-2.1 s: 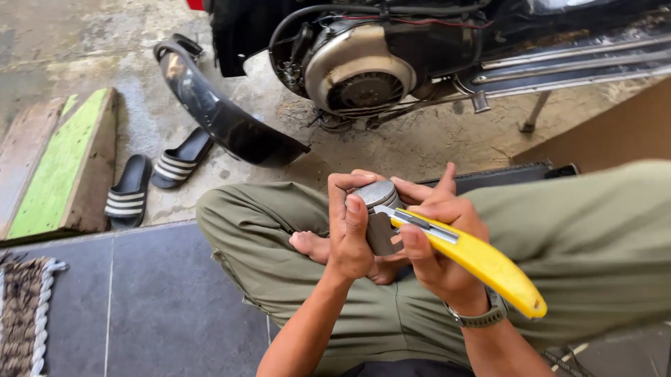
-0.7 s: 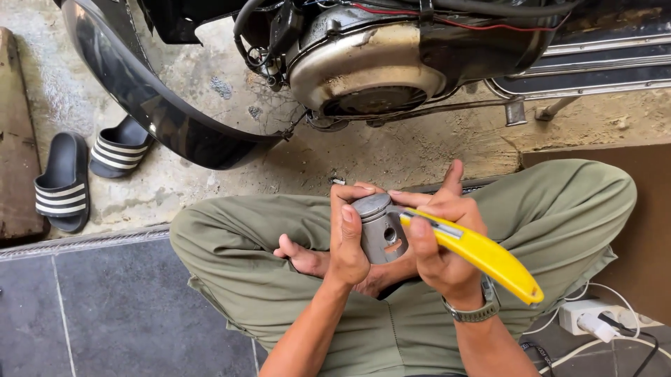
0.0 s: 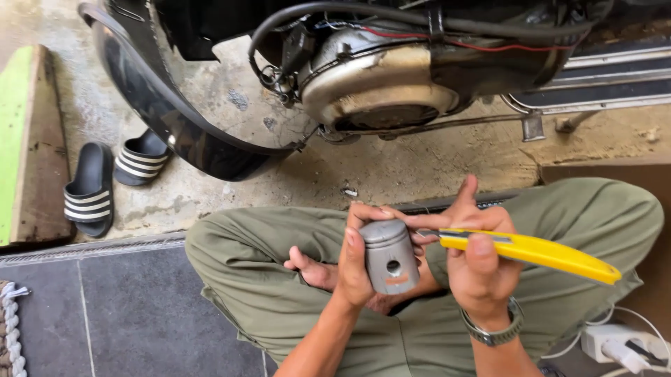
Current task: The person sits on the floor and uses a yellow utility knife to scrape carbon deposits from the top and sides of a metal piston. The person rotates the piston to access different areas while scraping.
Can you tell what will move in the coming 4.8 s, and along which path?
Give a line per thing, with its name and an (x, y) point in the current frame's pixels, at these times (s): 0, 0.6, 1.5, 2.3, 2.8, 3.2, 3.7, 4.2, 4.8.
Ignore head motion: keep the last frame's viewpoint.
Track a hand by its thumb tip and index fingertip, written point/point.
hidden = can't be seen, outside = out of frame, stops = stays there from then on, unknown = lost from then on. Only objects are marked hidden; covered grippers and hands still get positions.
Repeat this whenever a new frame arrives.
metal piston: (390, 257) (382, 235) (377, 207) (374, 205) (375, 207) (373, 211) (373, 216) (372, 223) (327, 225)
yellow utility knife: (524, 248) (502, 238) (444, 205) (425, 221) (428, 223) (427, 227) (439, 248) (455, 275) (408, 271)
left hand: (351, 236)/(385, 222) (344, 224)/(379, 203) (350, 185)/(380, 178) (353, 188)/(376, 177) (356, 189)/(378, 180) (346, 194)/(377, 181) (349, 207)/(373, 177) (338, 213)/(374, 181) (300, 225)/(337, 183)
right hand: (476, 236)/(466, 230) (457, 227)/(457, 219) (400, 196)/(409, 189) (382, 201)/(393, 197) (385, 205)/(396, 199) (383, 208)/(395, 201) (389, 222)/(402, 214) (394, 235)/(411, 221) (348, 236)/(361, 218)

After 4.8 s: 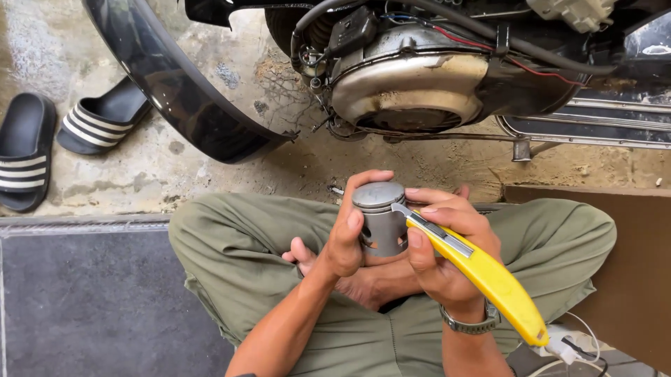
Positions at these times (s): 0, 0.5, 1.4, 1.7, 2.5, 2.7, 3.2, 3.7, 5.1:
metal piston: (381, 218) (367, 220) (371, 227) (373, 227) (377, 226) (380, 225) (384, 221) stops
yellow utility knife: (482, 268) (471, 269) (475, 283) (481, 274) (495, 262) (505, 263) (511, 263) (502, 263) (496, 266)
left hand: (359, 215)/(388, 176) (358, 232)/(374, 179) (372, 244)/(379, 185) (375, 244)/(379, 186) (368, 243)/(383, 182) (374, 244)/(379, 175) (380, 238)/(384, 173) (373, 236)/(382, 172) (381, 243)/(389, 170)
right hand: (414, 230)/(429, 214) (404, 231)/(418, 217) (403, 242)/(417, 227) (409, 236)/(420, 223) (424, 230)/(431, 216) (429, 231)/(440, 217) (437, 230)/(450, 215) (432, 229)/(446, 213) (422, 229)/(435, 217)

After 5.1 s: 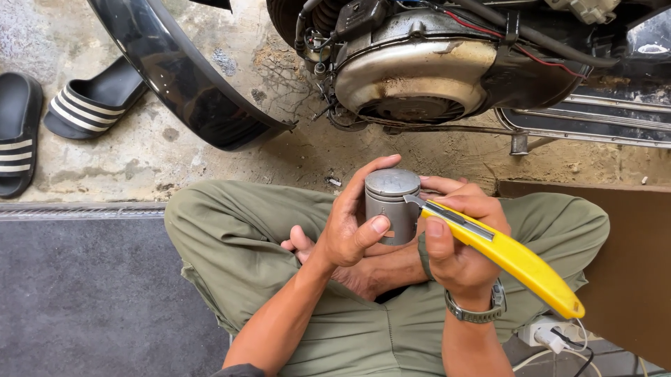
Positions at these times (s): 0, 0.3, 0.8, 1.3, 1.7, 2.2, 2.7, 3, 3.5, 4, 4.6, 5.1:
yellow utility knife: (504, 250) (514, 249) (515, 247) (517, 249) (506, 253) (505, 258) (509, 259) (520, 255) stops
left hand: (389, 227)/(397, 155) (387, 226)/(393, 156) (392, 228)/(407, 152) (388, 227)/(397, 152) (387, 225)/(392, 151) (388, 227)/(393, 154) (386, 229)/(396, 153) (382, 228)/(395, 154) (383, 230)/(400, 153) (383, 230)/(399, 154) (384, 240)/(407, 156) (382, 234)/(404, 157)
right hand: (431, 214)/(442, 203) (444, 214)/(451, 203) (442, 214)/(452, 201) (448, 214)/(455, 201) (433, 216)/(443, 203) (428, 221)/(442, 208) (433, 221)/(446, 207) (445, 219)/(454, 206) stops

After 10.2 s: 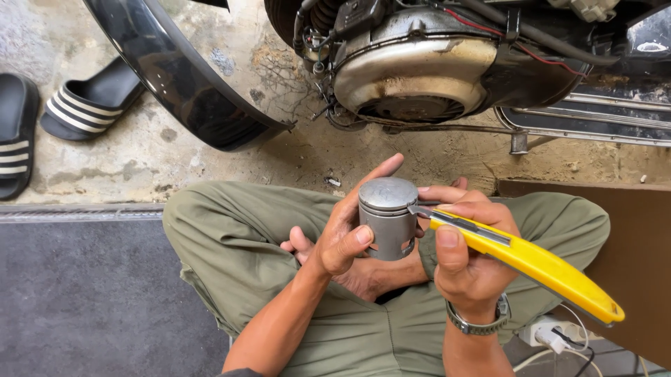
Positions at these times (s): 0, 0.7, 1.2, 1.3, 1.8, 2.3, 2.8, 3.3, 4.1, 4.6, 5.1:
yellow utility knife: (526, 256) (536, 252) (518, 243) (508, 248) (497, 256) (495, 259) (496, 257) (503, 249) (503, 243) (508, 237) (500, 240)
left hand: (373, 233)/(397, 157) (375, 237)/(396, 159) (372, 228)/(382, 149) (387, 238)/(383, 150) (394, 231)/(386, 153) (389, 232)/(387, 154) (387, 232)/(385, 152) (390, 230)/(386, 154) (393, 227)/(389, 155) (394, 226)/(389, 154) (385, 221)/(381, 150)
right hand: (445, 227)/(452, 211) (454, 222)/(458, 206) (443, 215)/(451, 202) (433, 221)/(440, 205) (423, 227)/(432, 208) (420, 227)/(429, 209) (422, 226)/(434, 209) (429, 221)/(439, 208) (429, 218)/(436, 204) (436, 211)/(440, 199) (428, 213)/(431, 204)

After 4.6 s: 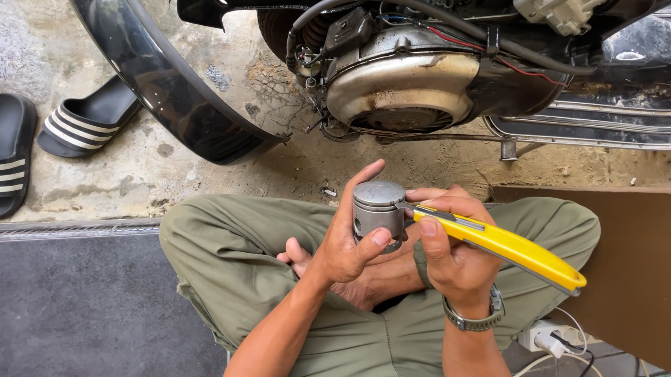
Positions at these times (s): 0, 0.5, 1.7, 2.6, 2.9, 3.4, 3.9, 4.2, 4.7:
yellow utility knife: (498, 241) (491, 244) (491, 240) (491, 236) (487, 237) (487, 234) stops
left hand: (388, 234)/(381, 163) (380, 229)/(373, 160) (384, 229)/(366, 161) (394, 230)/(371, 163) (389, 226)/(367, 161) stops
right hand: (428, 218)/(432, 206) (420, 220)/(423, 211) (420, 216)/(424, 206) (421, 213)/(424, 204) (417, 214)/(421, 206) (419, 212)/(422, 201) stops

